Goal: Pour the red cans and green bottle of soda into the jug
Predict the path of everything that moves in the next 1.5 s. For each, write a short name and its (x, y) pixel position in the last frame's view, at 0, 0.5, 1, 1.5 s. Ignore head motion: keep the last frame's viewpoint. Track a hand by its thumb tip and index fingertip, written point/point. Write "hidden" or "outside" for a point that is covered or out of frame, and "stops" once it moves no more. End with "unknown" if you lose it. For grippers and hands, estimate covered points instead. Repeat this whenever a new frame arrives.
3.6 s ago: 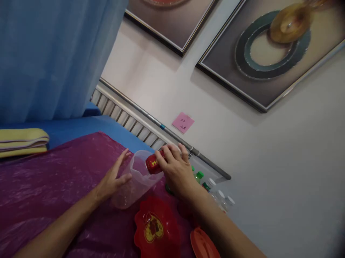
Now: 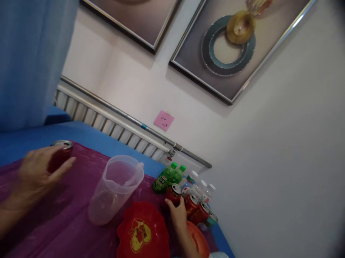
red can with black rim: (172, 195) (159, 164) (148, 158) (145, 157)
right hand: (168, 197)/(173, 192) (164, 173)/(161, 152) (157, 158)/(148, 148) (150, 156)/(143, 147)

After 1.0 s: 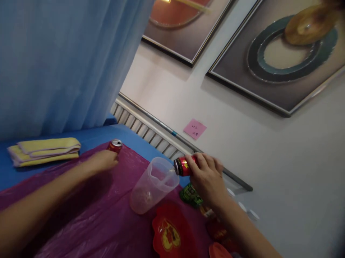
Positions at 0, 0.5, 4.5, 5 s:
red can with black rim: (187, 166) (184, 165) hidden (122, 160)
red soda can: hidden hidden (223, 229) (213, 217)
left hand: (123, 163)/(116, 164) (101, 163)/(97, 160) unknown
right hand: (195, 168)/(187, 156) (189, 164)/(183, 155) (222, 227)/(227, 210) (217, 223)/(225, 193)

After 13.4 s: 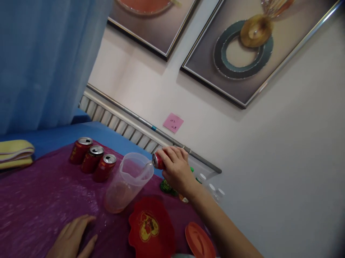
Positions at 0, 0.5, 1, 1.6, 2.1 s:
red soda can: (163, 160) (157, 159) (154, 159) (155, 159) (157, 161)
right hand: (166, 162)/(157, 151) (158, 162)/(149, 153) (156, 161)/(145, 154) (154, 163)/(145, 155) (158, 164)/(150, 153)

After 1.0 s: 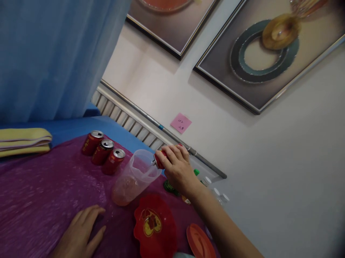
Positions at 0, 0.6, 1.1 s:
left hand: (102, 224)/(103, 213) (134, 176)/(134, 159) (140, 174)/(133, 173)

